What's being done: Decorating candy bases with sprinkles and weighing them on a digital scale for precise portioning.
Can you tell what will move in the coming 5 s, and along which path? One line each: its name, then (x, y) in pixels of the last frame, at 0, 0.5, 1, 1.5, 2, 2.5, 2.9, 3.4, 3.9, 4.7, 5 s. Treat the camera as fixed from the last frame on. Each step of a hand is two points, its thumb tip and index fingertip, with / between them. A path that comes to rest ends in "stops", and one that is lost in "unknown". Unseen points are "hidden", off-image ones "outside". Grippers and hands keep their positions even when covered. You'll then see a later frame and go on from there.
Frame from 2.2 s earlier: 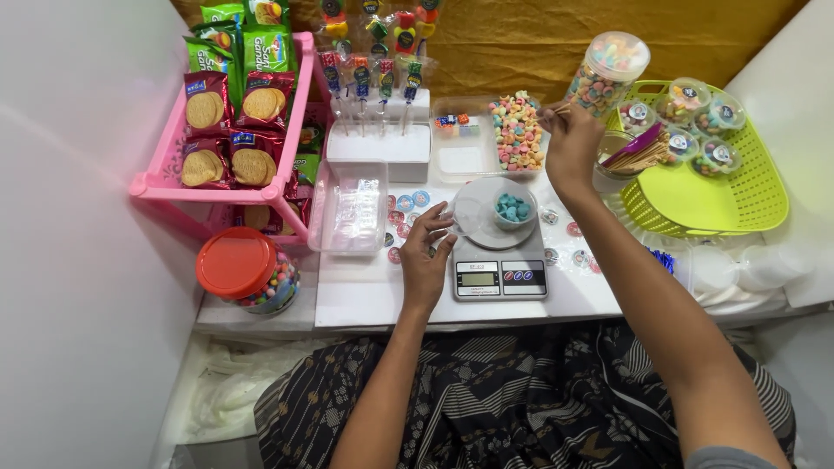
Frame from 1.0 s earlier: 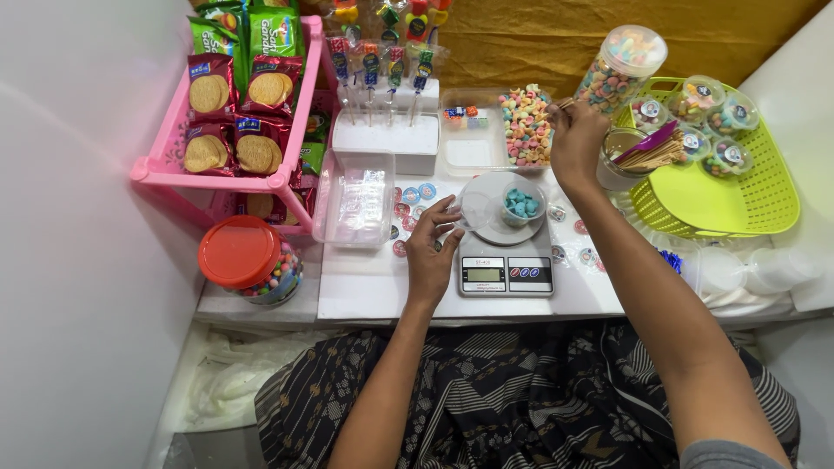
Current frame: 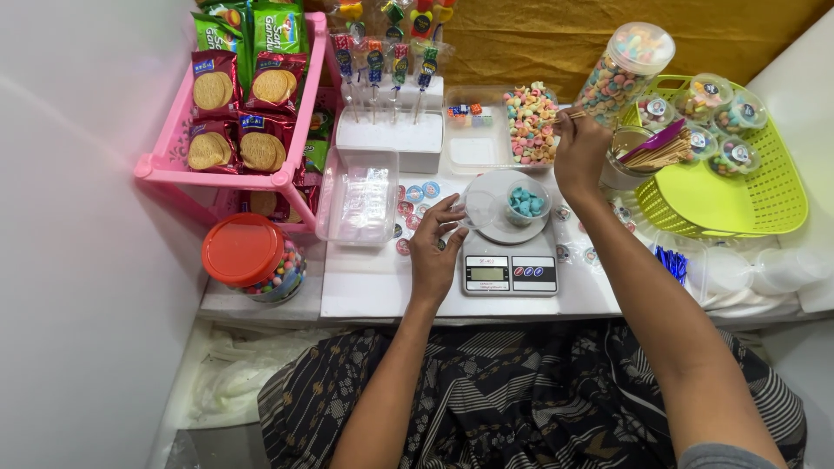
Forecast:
pair of wooden chopsticks: (571, 117) (588, 159) (588, 196) (595, 189) (596, 186) (566, 197) (576, 198) (580, 198) (591, 164) (564, 153) (563, 154)
right hand: (564, 113)/(555, 121) (582, 147)/(568, 154) (587, 189)/(571, 188) (605, 180)/(590, 182) (600, 178)/(594, 181) (562, 191)/(560, 190) (572, 186)/(564, 191) (589, 186)/(574, 194) (588, 151)/(570, 151) (558, 147)/(548, 139) (558, 147)/(546, 140)

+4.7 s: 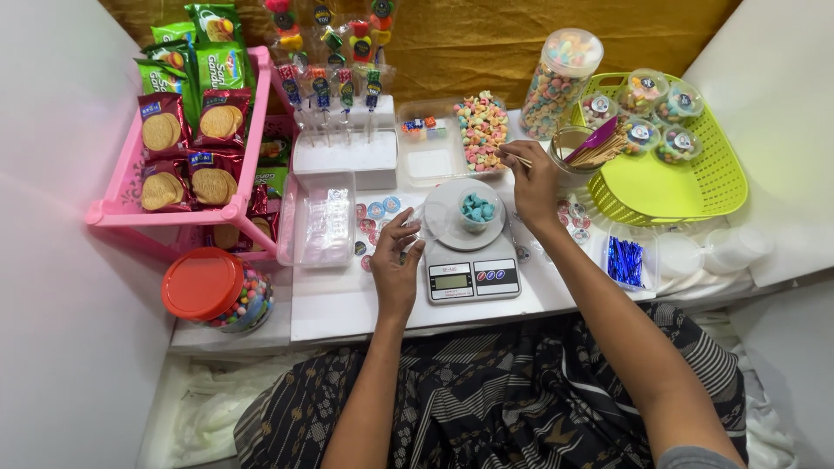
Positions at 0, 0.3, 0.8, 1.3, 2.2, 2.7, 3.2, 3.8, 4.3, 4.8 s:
pair of wooden chopsticks: (515, 158) (514, 158) (517, 155) (517, 154) (525, 155) (542, 173) (526, 192) (529, 194) (523, 195) (510, 141)
right hand: (509, 153)/(498, 146) (508, 153)/(497, 147) (519, 144)/(501, 142) (514, 147)/(496, 146) (528, 149)/(511, 146) (546, 168)/(524, 166) (529, 184)/(514, 191) (534, 183)/(516, 197) (522, 186)/(506, 197) (503, 133)/(489, 136)

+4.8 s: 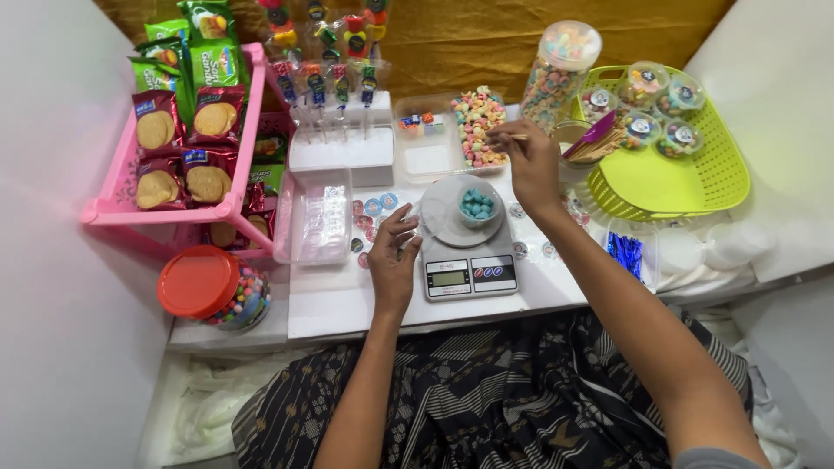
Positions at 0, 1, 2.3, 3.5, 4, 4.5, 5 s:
pair of wooden chopsticks: (508, 138) (491, 112) (528, 203) (487, 117) (496, 118) (529, 203) (525, 213)
right hand: (501, 130)/(487, 134) (486, 108)/(473, 118) (538, 195)/(516, 202) (482, 113)/(467, 116) (497, 112)/(480, 112) (539, 195)/(518, 198) (532, 209)/(506, 217)

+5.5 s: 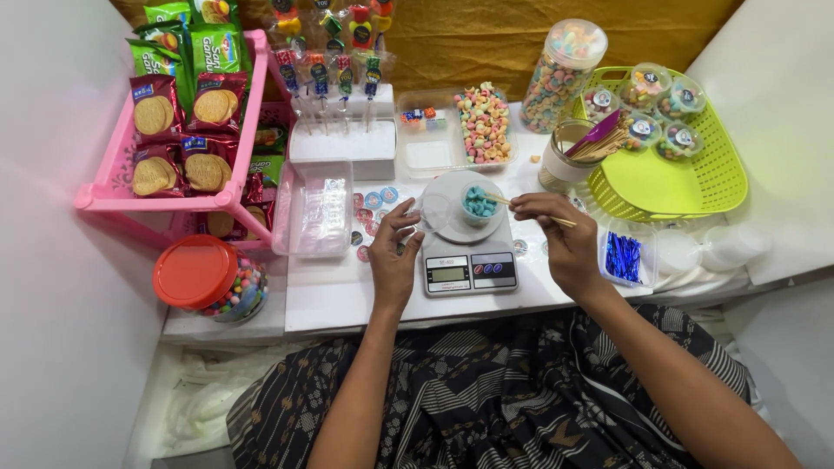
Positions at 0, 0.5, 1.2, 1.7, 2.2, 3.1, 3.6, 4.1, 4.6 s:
clear round plastic lid: (434, 212) (432, 213) (433, 213) (432, 212) (432, 214) (417, 213) stops
pair of wooden chopsticks: (532, 210) (530, 212) (549, 187) (587, 175) (609, 160) (501, 200) (496, 219) hidden hidden
left hand: (424, 228)/(421, 220) (424, 227)/(420, 219) (425, 229)/(421, 219) (423, 229)/(420, 217) (422, 229)/(420, 219) (414, 228)/(411, 217) (411, 227)/(407, 217) (412, 229)/(409, 219) (416, 231)/(402, 210)
right hand: (539, 208)/(515, 211) (537, 205)/(514, 213) (554, 184)/(533, 180) (580, 160)/(557, 168) (617, 156)/(603, 157) (502, 212)/(500, 205) (511, 234)/(485, 216) (481, 227)/(493, 169) (473, 224)/(478, 178)

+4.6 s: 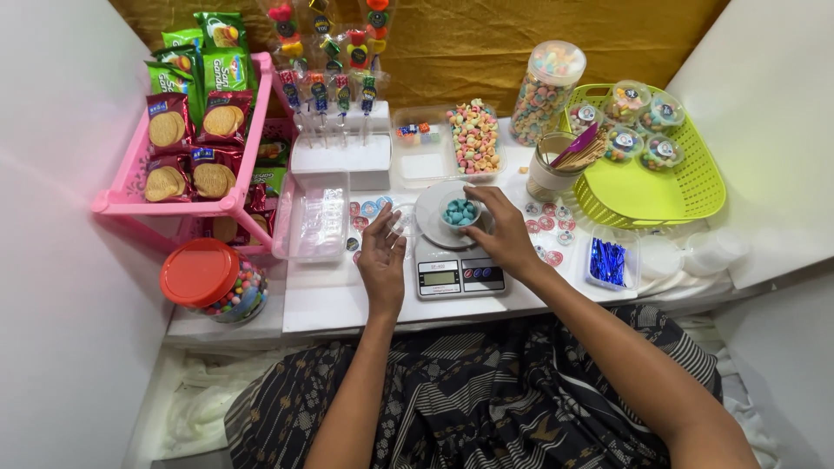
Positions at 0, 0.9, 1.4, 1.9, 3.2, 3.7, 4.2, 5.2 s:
clear cup of blue candies: (459, 212) (473, 240) (481, 263) (483, 264) (487, 269) (492, 275) (494, 275) (483, 253)
clear round plastic lid: (407, 220) (474, 233) (483, 253) (485, 251) (488, 252) (492, 255) (495, 256) (484, 242)
left hand: (405, 235)/(392, 215) (472, 272)/(466, 226) (476, 281)/(471, 246) (472, 271)/(473, 237) (477, 293)/(476, 239) (485, 296)/(483, 239) (489, 297)/(487, 240) (474, 269)/(466, 242)
right hand: (459, 229)/(463, 187) (467, 261)/(499, 214) (465, 286)/(489, 219) (471, 274)/(496, 239) (475, 284)/(488, 248) (474, 293)/(485, 245) (475, 292)/(488, 244) (485, 257)/(500, 226)

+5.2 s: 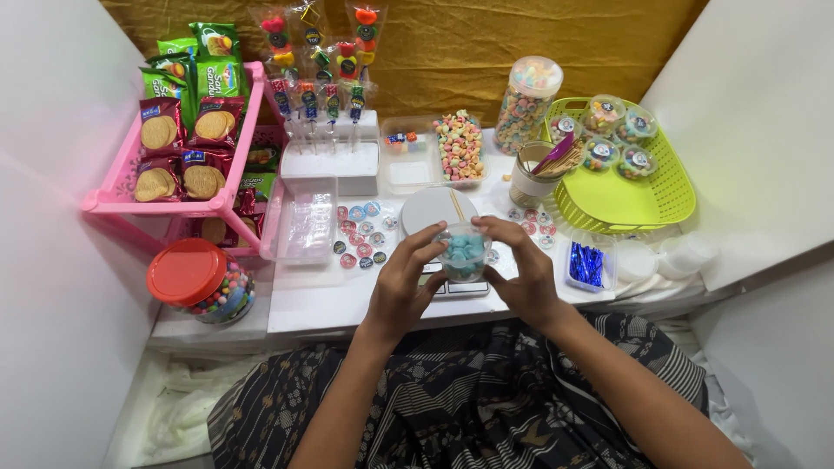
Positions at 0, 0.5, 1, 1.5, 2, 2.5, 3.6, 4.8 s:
clear cup of blue candies: (464, 253) (417, 235) (422, 235) (423, 235) (424, 231) (424, 231) (424, 231) (420, 236)
clear round plastic lid: (464, 241) (415, 228) (421, 229) (422, 228) (424, 226) (424, 226) (424, 226) (419, 231)
small round gray sticker: (486, 223) (486, 223) (487, 223) (488, 223) (490, 222) (489, 224) (443, 209) (403, 220)
left hand: (455, 268)/(447, 242) (411, 251)/(405, 234) (411, 250)/(410, 231) (417, 253)/(412, 230) (445, 275)/(464, 248) (522, 321)/(498, 273) (508, 311)/(508, 302) (418, 245)/(411, 223)
right hand: (466, 257)/(479, 227) (514, 234)/(512, 223) (488, 231)/(491, 228) (495, 224)/(496, 222) (498, 228)/(497, 225) (501, 231)/(498, 227) (463, 215)/(461, 215) (433, 225)/(427, 232)

